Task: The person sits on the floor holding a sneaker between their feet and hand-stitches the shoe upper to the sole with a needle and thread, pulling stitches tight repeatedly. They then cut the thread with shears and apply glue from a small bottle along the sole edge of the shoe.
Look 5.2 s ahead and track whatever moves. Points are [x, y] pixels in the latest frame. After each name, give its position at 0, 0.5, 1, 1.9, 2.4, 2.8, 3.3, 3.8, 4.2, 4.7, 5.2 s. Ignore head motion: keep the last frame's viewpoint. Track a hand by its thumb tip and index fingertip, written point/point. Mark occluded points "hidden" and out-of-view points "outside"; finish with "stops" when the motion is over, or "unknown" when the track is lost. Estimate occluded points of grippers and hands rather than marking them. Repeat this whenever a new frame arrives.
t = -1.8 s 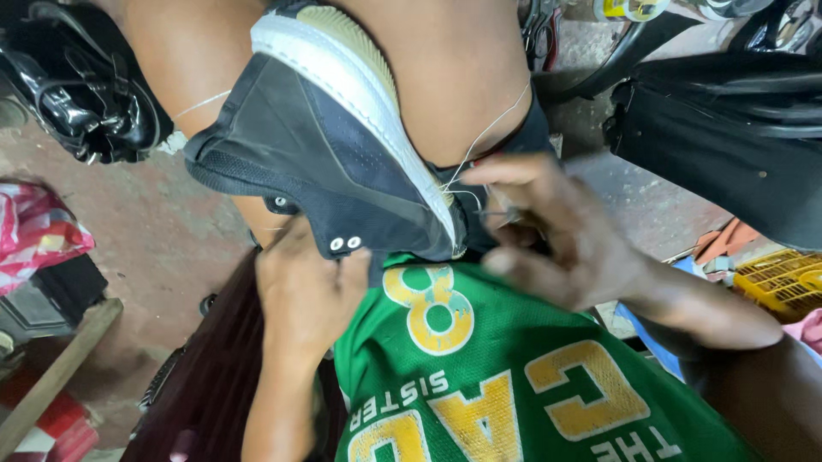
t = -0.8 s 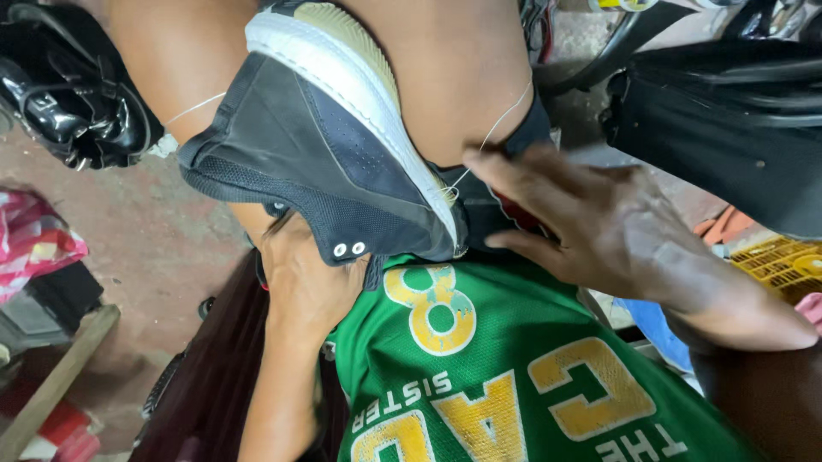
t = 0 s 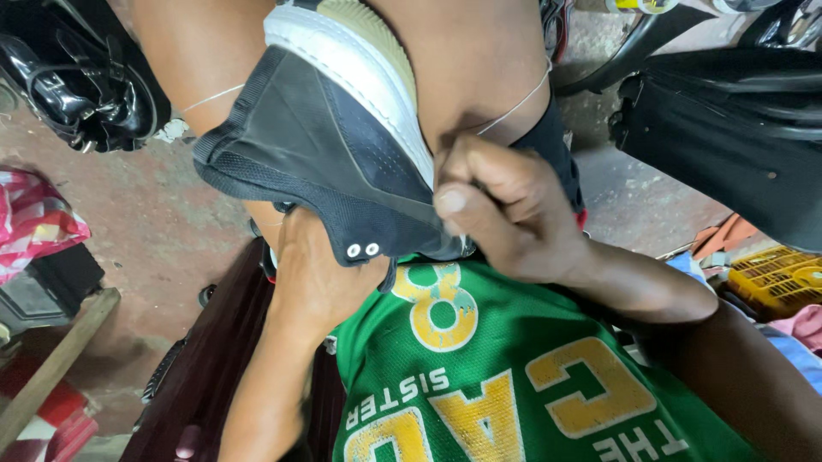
black sneaker with white sole: [337, 135] [331, 139] [338, 136] [331, 141] [334, 138] [328, 132] [343, 137] [412, 129] [420, 120] [353, 132] [349, 136]
stitching awl: hidden hidden [567, 146] [444, 195] [445, 191] [469, 183] [500, 173] [532, 163] [524, 172] [441, 188] [463, 176]
white thread: [507, 113] [483, 129] [478, 171] [539, 127] [539, 127] [539, 127] [235, 88] [413, 224] [391, 228] [254, 78] [255, 81]
left hand: [381, 246]/[375, 213] [381, 251]/[377, 222] [396, 275]/[384, 222] [389, 226]/[376, 201] [399, 226]/[395, 217] [392, 218]/[392, 208] [319, 253]/[315, 244] [357, 283]/[318, 228] [270, 280]/[291, 289] [379, 232]/[376, 190] [378, 230]/[372, 201]
right hand: [445, 193]/[464, 213] [399, 191]/[426, 207] [601, 157]/[521, 144] [485, 216]/[456, 189] [499, 225]/[461, 188] [480, 215]/[434, 178] [453, 192]/[460, 186] [504, 167]/[502, 162] [488, 167]/[491, 164] [448, 196]/[454, 184] [463, 202]/[451, 195]

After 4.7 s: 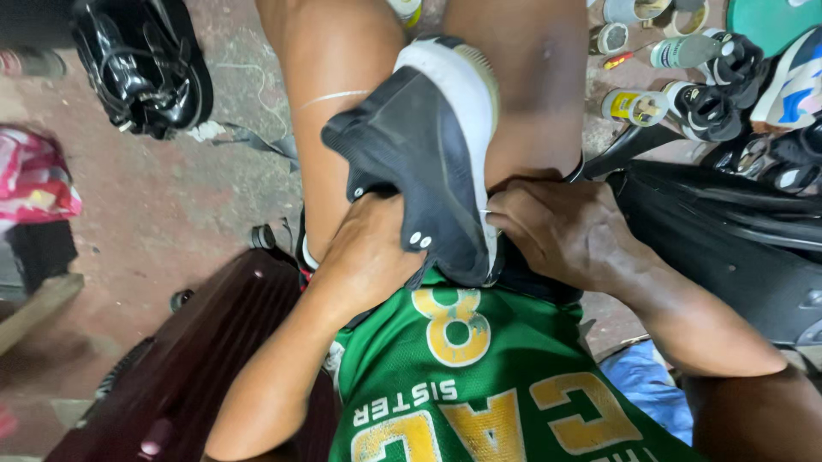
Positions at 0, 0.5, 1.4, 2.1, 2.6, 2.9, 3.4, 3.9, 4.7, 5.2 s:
black sneaker with white sole: [421, 154] [418, 156] [422, 151] [418, 140] [417, 150] [417, 151] [438, 143] [424, 157] [411, 152] [408, 153]
stitching awl: [491, 212] [510, 205] [546, 194] [533, 261] [529, 246] [537, 248] [550, 252] [561, 255] [531, 234] [518, 223]
white thread: [331, 98] [332, 100] [514, 208] [497, 233] [481, 254] [493, 202] [528, 155] [527, 158] [529, 162] [505, 223]
left hand: [424, 242]/[428, 206] [423, 241]/[422, 215] [388, 235]/[384, 219] [487, 240]/[496, 225] [489, 262]/[477, 179] [511, 278]/[464, 177] [539, 270]/[513, 160] [415, 244]/[412, 231] [415, 240]/[415, 213] [416, 236]/[413, 220]
right hand: [494, 220]/[504, 210] [506, 227]/[498, 219] [549, 199]/[601, 208] [529, 288]/[546, 264] [531, 270]/[541, 257] [556, 172]/[567, 162] [560, 246]/[540, 210] [512, 281]/[525, 205] [505, 279]/[525, 173] [516, 235]/[531, 228]

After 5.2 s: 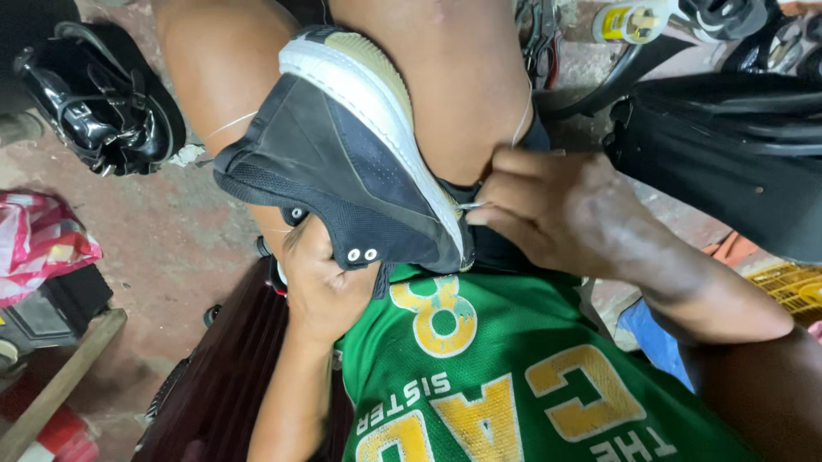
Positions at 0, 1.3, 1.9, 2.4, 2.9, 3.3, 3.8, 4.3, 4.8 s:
black sneaker with white sole: [344, 154] [340, 150] [333, 156] [330, 157] [332, 150] [333, 149] [364, 153] [392, 147] [356, 149]
stitching awl: [475, 205] hidden [438, 195] [433, 198] [447, 194] [460, 191] [474, 188] [468, 183] [447, 194]
white thread: [465, 207] [474, 122] [450, 143] [450, 143] [450, 143] [450, 143] [301, 251] [330, 252] [240, 122]
left hand: [373, 239]/[366, 223] [406, 231]/[398, 213] [380, 226]/[381, 218] [378, 229]/[380, 218] [383, 222]/[385, 215] [381, 214]/[382, 212] [187, 271]/[210, 280] [326, 256]/[304, 234] [321, 223]/[337, 222]
right hand: [474, 220]/[492, 207] [602, 109]/[556, 109] [481, 218]/[450, 190] [482, 221]/[448, 194] [478, 212]/[430, 184] [442, 211]/[424, 193] [455, 188]/[462, 186] [467, 186]/[471, 173] [444, 200]/[451, 190]

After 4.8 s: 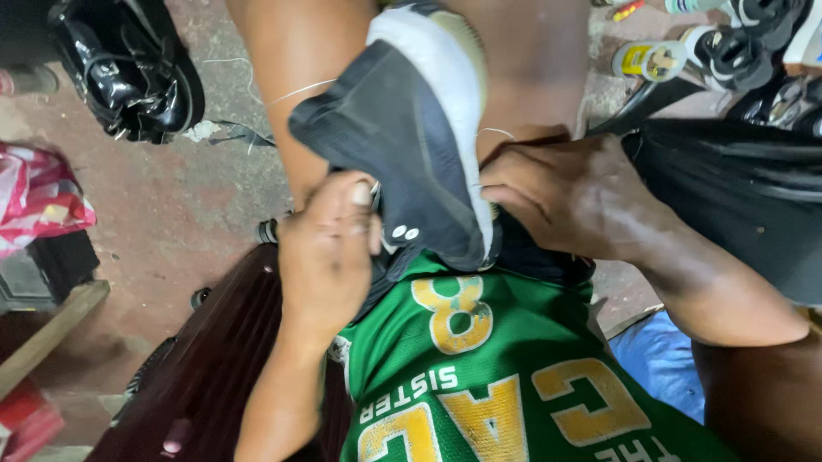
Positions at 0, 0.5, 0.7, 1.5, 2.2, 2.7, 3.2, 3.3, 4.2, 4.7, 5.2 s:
black sneaker with white sole: [405, 135] [390, 136] [385, 137] [407, 136] [400, 115] [394, 117] [396, 120] [397, 119] [403, 124] [388, 137] [387, 133]
stitching awl: [488, 190] [504, 184] [511, 181] [536, 172] [541, 198] [545, 218] [562, 214] [566, 213] [599, 205] [505, 205] [531, 207]
white thread: [302, 91] [492, 135] [489, 130] [512, 176] [515, 134] [512, 212] [545, 136] [559, 131] [536, 185] [320, 211] [503, 198]
left hand: [358, 204]/[371, 206] [402, 231]/[395, 188] [401, 229]/[402, 200] [378, 225]/[372, 205] [475, 225]/[482, 206] [487, 236]/[480, 147] [524, 262]/[467, 137] [526, 261]/[471, 135] [354, 213]/[362, 197] [270, 204]/[248, 270] [406, 221]/[394, 207]
right hand: [485, 196]/[493, 186] [494, 195]/[492, 185] [490, 203]/[484, 191] [536, 176]/[604, 176] [506, 241]/[520, 178] [530, 237]/[539, 225] [659, 102]/[665, 104] [745, 87]/[760, 66] [568, 240]/[567, 157] [440, 244]/[475, 151] [519, 268]/[530, 146]

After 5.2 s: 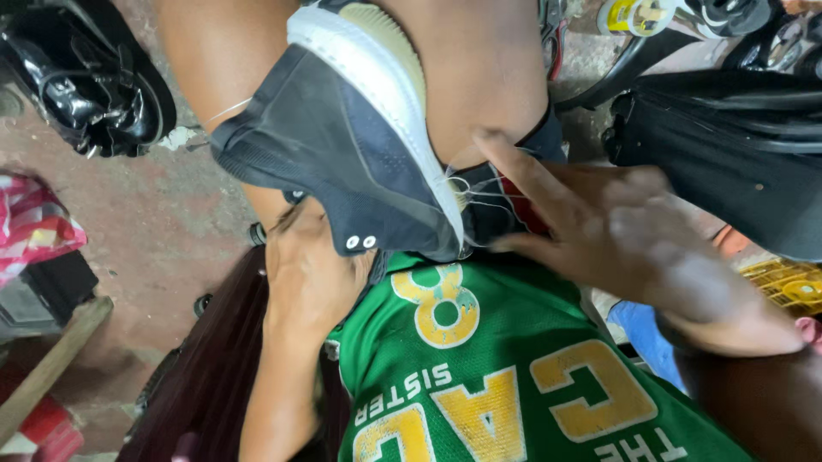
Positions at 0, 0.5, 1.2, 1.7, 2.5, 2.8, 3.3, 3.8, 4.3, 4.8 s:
black sneaker with white sole: [347, 131] [343, 131] [341, 132] [343, 136] [337, 170] [344, 151] [344, 132] [326, 138] [328, 142] [332, 131]
stitching awl: [503, 196] [483, 189] [525, 167] [566, 144] [551, 99] [546, 82] [515, 171] [437, 186] [436, 185] hidden
white thread: [473, 190] [468, 115] [492, 161] [482, 171] [528, 88] [461, 157] [476, 171] [493, 123] stops
left hand: [378, 222]/[364, 208] [367, 220]/[358, 216] [362, 217]/[355, 219] [369, 240]/[366, 214] [384, 270]/[359, 214] [357, 262]/[358, 217] [392, 215]/[390, 201] [371, 220]/[373, 203] [376, 217]/[379, 200] [382, 211]/[381, 203]
right hand: [498, 260]/[495, 133] [487, 210]/[504, 197] unknown

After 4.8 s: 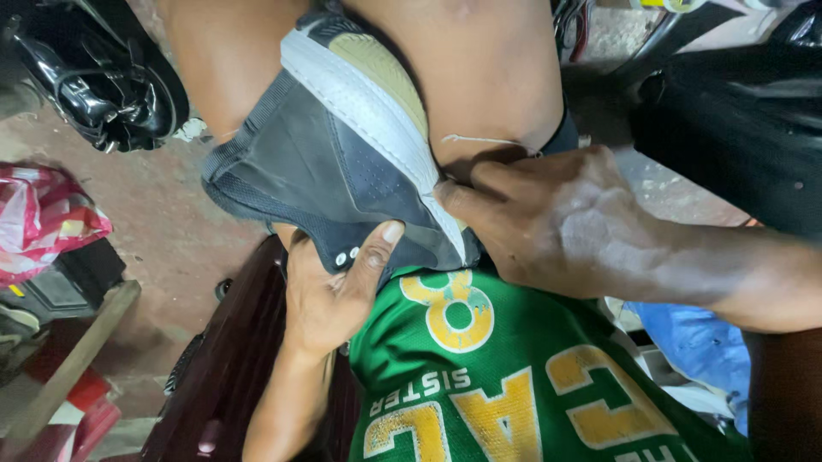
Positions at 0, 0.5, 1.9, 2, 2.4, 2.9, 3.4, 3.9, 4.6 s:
black sneaker with white sole: [340, 148] [340, 147] [373, 152] [366, 147] [360, 147] [365, 141] [362, 165] [354, 154] [358, 162]
stitching awl: hidden hidden [457, 199] [452, 197] [456, 195] [460, 194] [514, 185] [510, 187] [653, 252]
white thread: [482, 140] [482, 140] [264, 110] [254, 114] [498, 124] [493, 122] [483, 193] [489, 191] [531, 232]
left hand: [393, 229]/[392, 219] [395, 230]/[394, 220] [360, 213]/[363, 209] [375, 224]/[371, 205] [389, 233]/[382, 205] [394, 243]/[382, 213] [346, 273]/[336, 269] [483, 216]/[476, 199] [454, 260]/[472, 190]
right hand: [490, 231]/[449, 187] [447, 207]/[435, 177] [465, 201]/[461, 197] [464, 202]/[460, 198] [477, 209]/[465, 203] [462, 206]/[504, 186] [520, 188]/[575, 186] [515, 195]/[560, 184] [641, 280]/[620, 287]

